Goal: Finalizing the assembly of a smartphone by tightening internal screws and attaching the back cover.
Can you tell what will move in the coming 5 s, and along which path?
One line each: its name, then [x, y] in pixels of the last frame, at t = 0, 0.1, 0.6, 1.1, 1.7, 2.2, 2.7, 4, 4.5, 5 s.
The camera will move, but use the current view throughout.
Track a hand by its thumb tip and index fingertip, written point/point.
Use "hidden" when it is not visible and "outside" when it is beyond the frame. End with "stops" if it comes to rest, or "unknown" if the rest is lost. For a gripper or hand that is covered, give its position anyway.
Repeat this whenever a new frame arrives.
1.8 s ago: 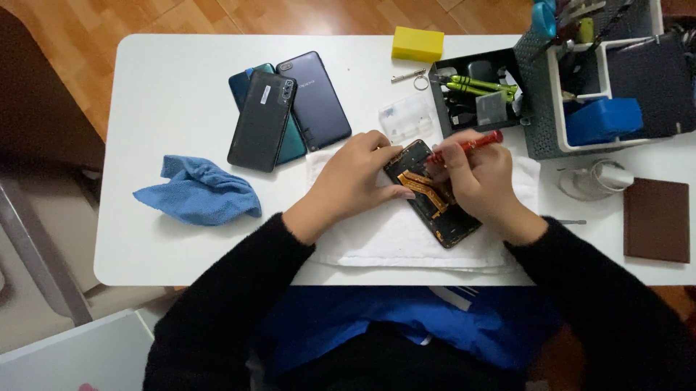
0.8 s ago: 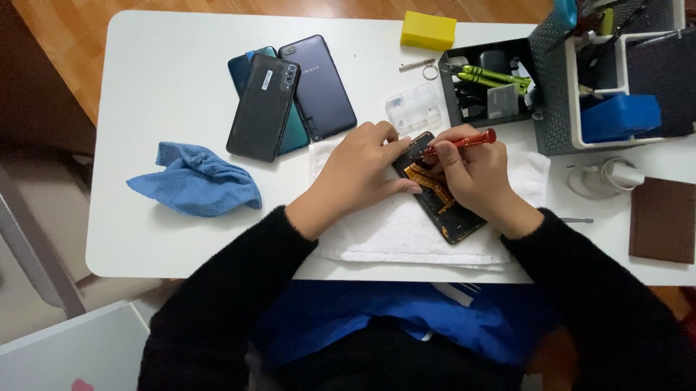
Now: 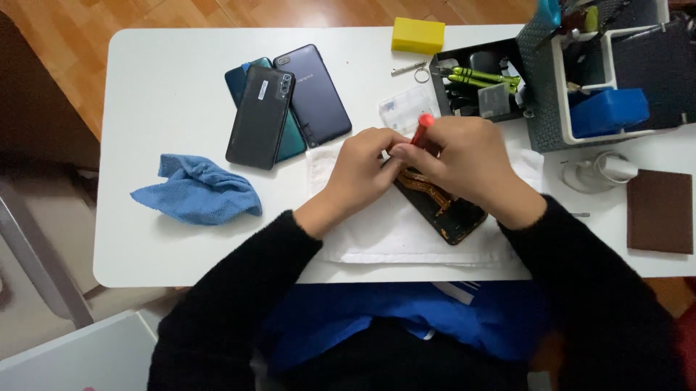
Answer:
red precision screwdriver: [419, 135] [422, 131] [411, 149] [418, 148] [416, 139] [424, 140] [424, 137] [445, 130] [456, 108] [456, 107]
left hand: [409, 153]/[412, 146] [410, 155]/[416, 147] [414, 155]/[418, 150] [409, 160]/[415, 155] [413, 155]/[414, 154] [413, 153]/[414, 152] [414, 157]/[416, 153] [412, 161]/[414, 148] [413, 211]/[412, 151] [417, 208]/[412, 148]
right hand: [401, 147]/[428, 147] [417, 148]/[426, 104] [405, 143]/[402, 145] [400, 151]/[407, 139] [406, 151]/[403, 134] [403, 149]/[409, 138] [405, 147]/[407, 133] [426, 129]/[430, 140] [443, 104]/[446, 108] [444, 102]/[449, 107]

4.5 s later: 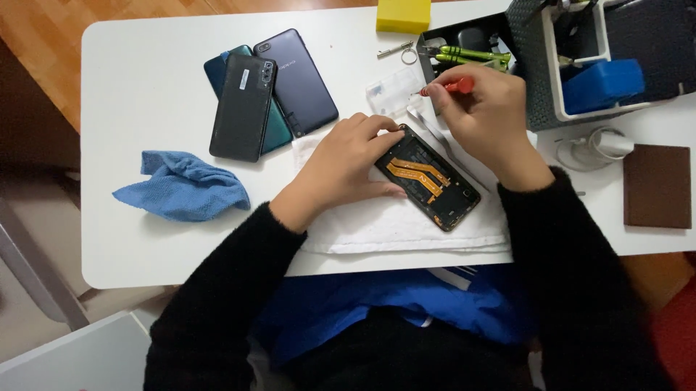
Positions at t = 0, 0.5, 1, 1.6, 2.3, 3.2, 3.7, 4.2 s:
red precision screwdriver: [444, 88] [444, 87] [448, 95] [458, 95] [452, 145] [454, 142] [450, 140] [453, 128]
left hand: [404, 197]/[401, 135] [408, 194]/[401, 132] [388, 131]/[400, 121] [396, 133]/[396, 138] [370, 127]/[382, 128] [375, 131]/[387, 136] [389, 141]/[393, 146] [377, 122]/[402, 120]
right hand: [430, 84]/[434, 88] [431, 82]/[437, 87] [438, 85]/[443, 92] [454, 76]/[458, 88] [454, 142]/[444, 132] [452, 136]/[441, 131] [440, 130]/[437, 133] [443, 118]/[437, 122]

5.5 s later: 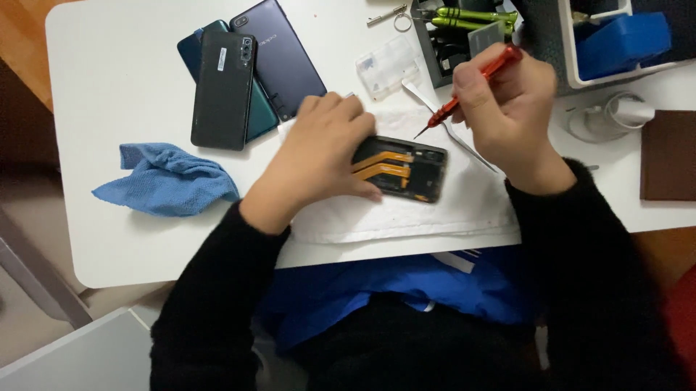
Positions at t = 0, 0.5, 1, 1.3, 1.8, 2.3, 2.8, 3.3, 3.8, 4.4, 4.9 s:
red precision screwdriver: [468, 92] [446, 97] [427, 97] [424, 100] [423, 103] [424, 102] [406, 120] [401, 120] [405, 121] [409, 123] [404, 128]
open smartphone with orange flex cables: [383, 166] [357, 160] [369, 145] stops
left hand: [379, 203]/[363, 142] [383, 195]/[355, 144] [396, 174]/[369, 124] [396, 175]/[367, 126] [396, 175]/[365, 129] [397, 175]/[367, 126] [394, 130]/[395, 120] [401, 133]/[403, 122] [402, 135]/[402, 120] [400, 134]/[397, 124] [403, 140]/[401, 127]
right hand: [460, 68]/[460, 86] [432, 78]/[436, 100] [415, 85]/[418, 101] [410, 88]/[416, 104] [406, 95]/[415, 108] [407, 93]/[417, 108] [374, 129]/[416, 132] [392, 116]/[390, 112] [391, 118]/[390, 112] [376, 133]/[398, 118] [377, 137]/[401, 130]

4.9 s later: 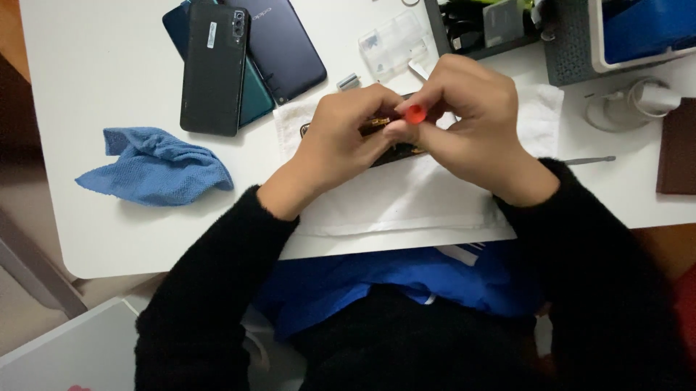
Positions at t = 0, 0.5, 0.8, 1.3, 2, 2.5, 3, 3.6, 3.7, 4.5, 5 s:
red precision screwdriver: [413, 114] [428, 97] [470, 53] [451, 44] [467, 65] [485, 103] [487, 94] [480, 94] [480, 95] [478, 104] [482, 103]
left hand: [412, 127]/[409, 113] [403, 120]/[406, 95] [414, 152]/[397, 99] [406, 129]/[383, 60] [375, 99]/[380, 58] [407, 165]/[398, 104] [400, 172]/[397, 104] [399, 171]/[397, 103] [400, 172]/[397, 104] [417, 136]/[412, 115] [377, 107]/[389, 100]
right hand: [383, 124]/[410, 117] [400, 97]/[428, 97] [471, 36]/[487, 34] [447, 39]/[460, 38] [472, 45]/[481, 51] [497, 80]/[500, 90] [504, 75]/[505, 81] [493, 77]/[497, 83] [494, 78]/[498, 84] [498, 93]/[496, 93] [495, 88]/[499, 90]

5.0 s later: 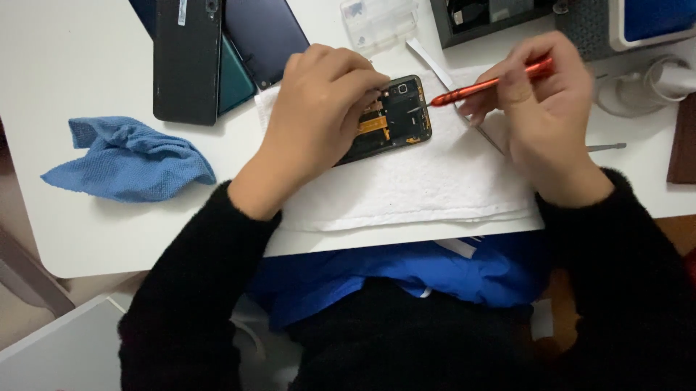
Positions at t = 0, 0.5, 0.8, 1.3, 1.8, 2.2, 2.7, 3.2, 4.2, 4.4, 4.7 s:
red precision screwdriver: [486, 85] [462, 98] [487, 94] [499, 97] [496, 98] [494, 100] [499, 99] [498, 99] [495, 106] stops
left hand: [369, 89]/[382, 81] [359, 85]/[374, 85] [361, 85]/[375, 82] [372, 93]/[380, 85] [366, 92]/[378, 87] [367, 93]/[381, 86] [368, 94]/[380, 85] [374, 94]/[382, 85] [416, 121]/[406, 129] stops
right hand: [501, 68]/[505, 70] [471, 87]/[477, 84] [504, 81]/[510, 80] [517, 82]/[520, 85] [511, 84]/[518, 86] [508, 86]/[518, 87] [512, 84]/[517, 85] [510, 85]/[521, 85] [519, 94]/[519, 89] stops

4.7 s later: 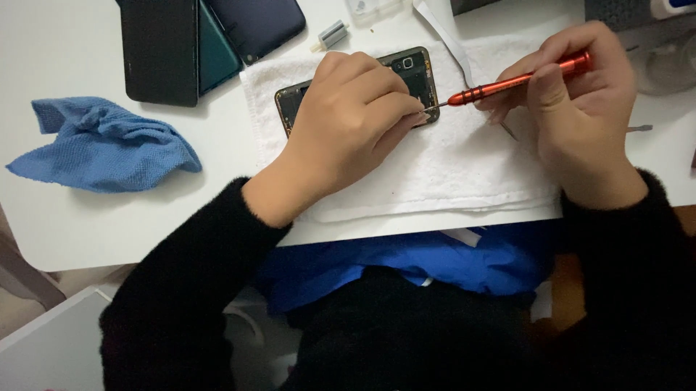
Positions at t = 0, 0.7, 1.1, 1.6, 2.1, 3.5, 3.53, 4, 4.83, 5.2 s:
red precision screwdriver: [511, 83] [510, 85] [509, 84] [509, 87] [500, 93] [520, 87] stops
left hand: [422, 102]/[410, 111] [419, 102]/[408, 111] [419, 101]/[407, 112] [417, 101]/[407, 110] [407, 98]/[401, 115] [422, 134]/[414, 76] [422, 134]/[414, 76] [423, 124]/[412, 99] [421, 116]/[412, 106] [423, 107]/[403, 109]
right hand: [541, 70]/[540, 65] [537, 72]/[539, 63] [532, 73]/[536, 66] [529, 82]/[536, 68] [515, 92]/[527, 76] [536, 68]/[548, 68] [535, 69]/[547, 69] stops

